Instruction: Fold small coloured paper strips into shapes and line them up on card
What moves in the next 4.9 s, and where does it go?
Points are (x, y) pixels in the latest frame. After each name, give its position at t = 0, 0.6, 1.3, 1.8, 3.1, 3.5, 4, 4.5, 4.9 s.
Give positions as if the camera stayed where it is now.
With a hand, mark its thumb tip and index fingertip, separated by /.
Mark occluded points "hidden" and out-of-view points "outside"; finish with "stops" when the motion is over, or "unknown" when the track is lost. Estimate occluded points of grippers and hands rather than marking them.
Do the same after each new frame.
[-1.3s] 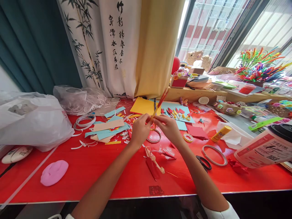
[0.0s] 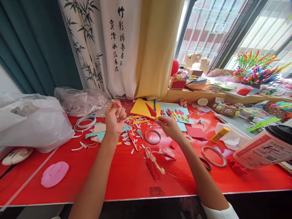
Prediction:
red paper umbrella with yellow handle: (154, 116) (161, 116) (158, 120) (154, 119) (151, 123) (160, 111) (158, 113) (143, 109) (142, 108)
left hand: (120, 101)/(121, 107) (125, 165)/(137, 160) (153, 105)/(150, 107) (146, 102)/(146, 106) (148, 111)/(150, 114) (159, 120)/(162, 122) (158, 124)/(161, 122) (152, 120)/(152, 119) (152, 118)/(152, 119)
right hand: (157, 120)/(158, 124) (161, 117)/(161, 120) (157, 125)/(157, 127) (155, 125)/(156, 127) (153, 129)/(152, 135) (161, 115)/(156, 117) (158, 117)/(151, 119) (155, 122)/(151, 121) (155, 119)/(152, 119)

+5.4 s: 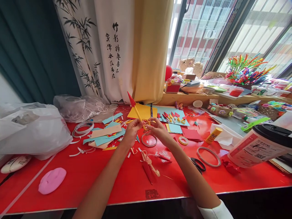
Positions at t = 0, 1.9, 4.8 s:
red paper umbrella with yellow handle: (137, 111) (126, 112) hidden
left hand: (144, 122)/(145, 123) (128, 121)/(135, 122) unknown
right hand: (148, 126)/(148, 121) (133, 132)/(118, 121) unknown

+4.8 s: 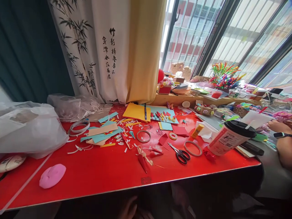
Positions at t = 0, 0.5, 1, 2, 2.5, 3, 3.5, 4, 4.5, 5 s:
red paper umbrella with yellow handle: hidden hidden (162, 170) (158, 110) stops
red paper cone with thin stick: (126, 141) (126, 141) (126, 141) (126, 141) (126, 141) (126, 141) (126, 141) (132, 137) (138, 132) (148, 120)

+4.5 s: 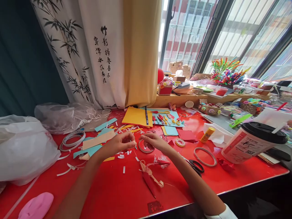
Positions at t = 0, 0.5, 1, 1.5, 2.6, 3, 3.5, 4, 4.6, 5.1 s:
red paper umbrella with tan hooked handle: (147, 180) (147, 180) (149, 173) (149, 172) (144, 145) (131, 132) (130, 132) hidden hidden hidden
tan paper umbrella: (153, 177) (153, 177) (154, 169) (152, 166) (145, 144) (146, 135) (144, 156) stops
red paper cone with thin stick: (140, 141) (151, 125) (146, 140) (145, 148) (146, 140) (145, 140) (143, 141) (145, 133) (144, 134) (148, 133)
left hand: (136, 144)/(135, 144) (146, 148)/(146, 138) (148, 163)/(148, 162) (147, 167)/(144, 166) (139, 140)/(141, 141) (134, 133)/(134, 133) (133, 130)/(131, 128) (136, 134)/(136, 134) (137, 137)/(136, 138) (116, 124)/(117, 129)
right hand: (143, 137)/(140, 141) (153, 130)/(149, 127) (155, 158)/(150, 157) (155, 162)/(154, 162) (144, 147)/(143, 147) (147, 137)/(148, 140) (146, 139)/(144, 137) (146, 145)/(142, 144) (145, 147)/(142, 146) (148, 144)/(144, 142)

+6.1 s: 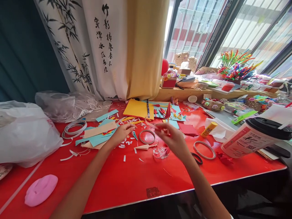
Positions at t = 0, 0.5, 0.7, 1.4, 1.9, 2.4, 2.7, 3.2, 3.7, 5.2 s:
tan paper umbrella: (143, 147) (143, 147) (146, 148) (149, 140) (141, 130) (145, 134) (145, 134) (158, 123) (155, 124) (173, 114)
red paper cone with thin stick: (168, 113) (182, 139) (181, 138) (160, 108) (153, 115) (148, 121) (152, 127) (162, 115) (157, 119) hidden
thin roll of double-sided tape: (147, 137) (147, 137) (147, 137) (152, 136) (145, 136) (149, 144) stops
left hand: (135, 128)/(138, 127) (145, 143)/(146, 140) (148, 148)/(146, 148) (145, 140)/(145, 142) (143, 128)/(142, 133) (149, 134)/(147, 138) (148, 132)/(148, 136) (139, 135)/(140, 134) (127, 127)/(129, 126) (136, 139)/(135, 141)
right hand: (156, 134)/(155, 131) (177, 160)/(171, 149) (183, 156)/(176, 146) (158, 120)/(156, 115) (150, 128)/(149, 125) (153, 127)/(151, 129) (149, 131)/(146, 132) (162, 121)/(160, 122) (159, 122)/(157, 125) (176, 115)/(174, 116)

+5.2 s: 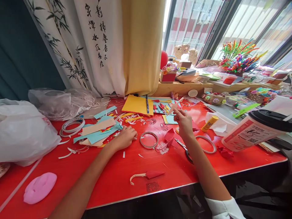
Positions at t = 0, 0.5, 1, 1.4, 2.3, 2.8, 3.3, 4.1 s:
tan paper umbrella: (173, 108) (148, 122) (135, 120) (143, 127) hidden hidden hidden hidden
thin roll of double-sided tape: (149, 140) (149, 140) (149, 140) (149, 140) (149, 140) (149, 140) (149, 137) (146, 132)
left hand: (135, 135)/(135, 137) (141, 128)/(141, 125) (137, 122)/(136, 125) (141, 129)/(142, 130) (149, 132)/(148, 133) (142, 127)/(147, 125) (146, 134)/(149, 135) (143, 129)/(144, 131)
right hand: (176, 109)/(174, 111) (151, 124)/(150, 127) (154, 124)/(154, 117) (153, 122)/(147, 118) (147, 133)/(146, 134) (151, 128)/(150, 131) (155, 126)/(149, 125) (146, 132)/(150, 136)

